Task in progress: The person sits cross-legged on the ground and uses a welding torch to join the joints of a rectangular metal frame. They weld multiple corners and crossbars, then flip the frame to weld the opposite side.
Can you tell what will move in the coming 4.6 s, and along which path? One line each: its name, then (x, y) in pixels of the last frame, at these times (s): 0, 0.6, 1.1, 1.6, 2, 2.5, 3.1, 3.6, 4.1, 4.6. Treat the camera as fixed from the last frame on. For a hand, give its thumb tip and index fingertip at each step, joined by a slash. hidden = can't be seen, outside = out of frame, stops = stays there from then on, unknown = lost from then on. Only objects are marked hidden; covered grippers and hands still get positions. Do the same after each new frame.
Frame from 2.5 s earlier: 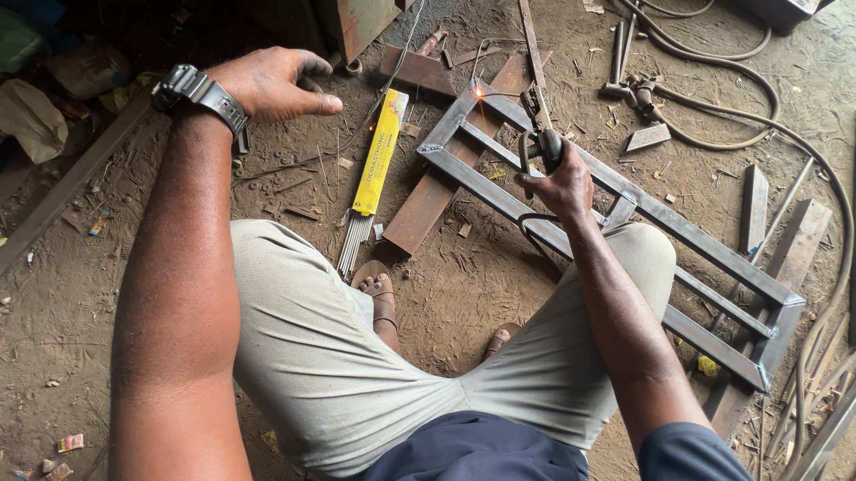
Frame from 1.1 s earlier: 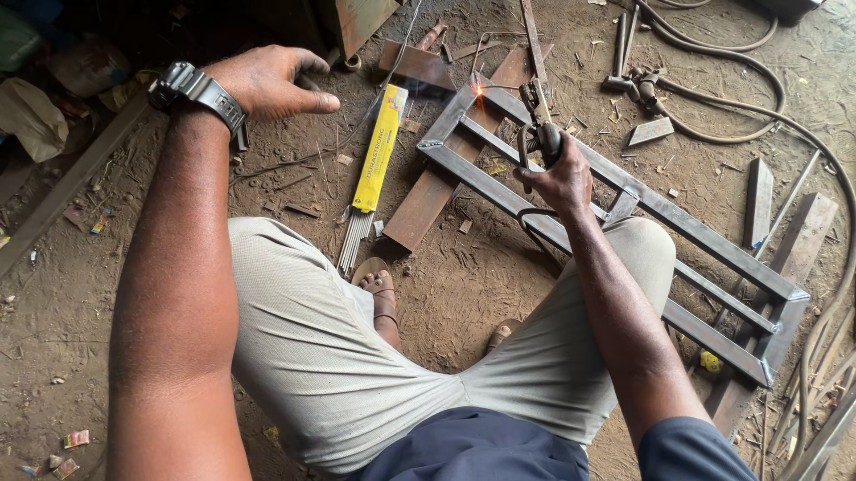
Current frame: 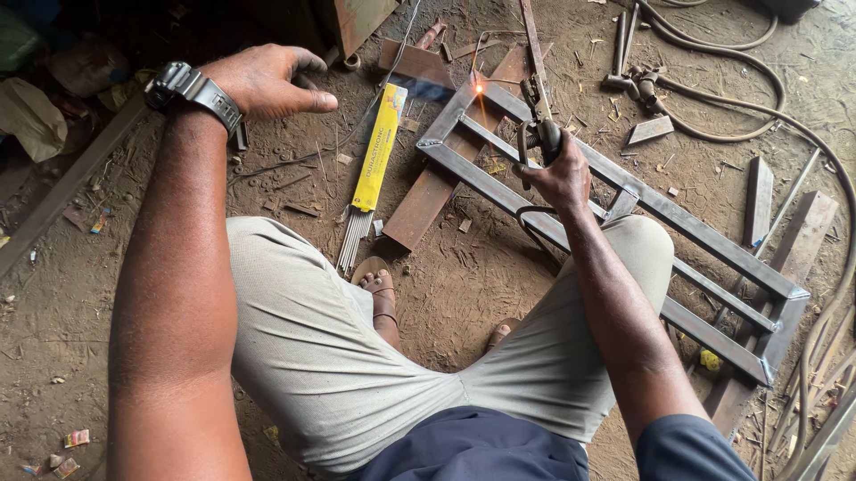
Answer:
rectangular steel tube frame: (613, 218) (613, 218) (613, 218) (613, 218) (613, 218) (613, 218) (613, 218) (609, 231) (606, 230) (645, 208)
welding electrode holder with rod: (546, 126) (541, 125) (717, 105) (729, 424) outside outside hidden hidden hidden hidden
left hand: (334, 106)/(313, 63) (330, 109)/(310, 66) (350, 113)/(337, 75) (445, 107)/(439, 78) (504, 143)/(511, 104) (566, 169)/(587, 127) (564, 206)/(564, 176) (529, 212)/(541, 203) (526, 208)/(531, 207) (575, 159)/(575, 146)
right hand: (517, 169)/(554, 134) (515, 167)/(550, 134) (669, 119)/(690, 110) unknown

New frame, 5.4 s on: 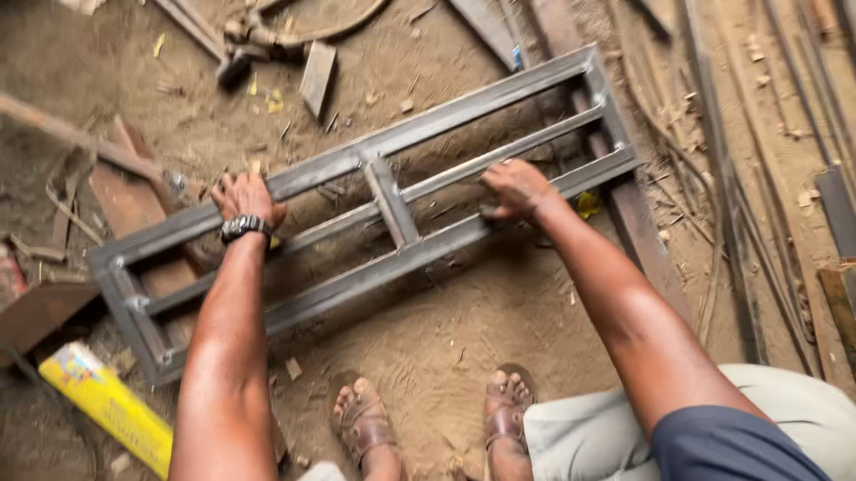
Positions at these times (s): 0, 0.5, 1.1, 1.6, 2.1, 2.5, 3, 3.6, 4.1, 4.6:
welding electrode holder with rod: hidden hidden hidden hidden (724, 396) outside (747, 156) (675, 108) (668, 110) (665, 112)
left hand: (289, 202)/(258, 167) (340, 251)/(316, 199) (355, 317)/(329, 273) (384, 312)/(359, 271) (393, 202)/(319, 170) (702, 248)/(600, 127) (339, 290)/(286, 181) (277, 376)/(240, 251) (339, 430)/(322, 296) (339, 426)/(322, 297)
right hand: (480, 212)/(481, 175) (470, 190)/(465, 152) (594, 217)/(630, 189) (678, 328)/(710, 324) (689, 396)/(719, 405) outside (758, 148)/(746, 142) (614, 142)/(687, 135) (608, 144)/(698, 119) (607, 144)/(674, 136)

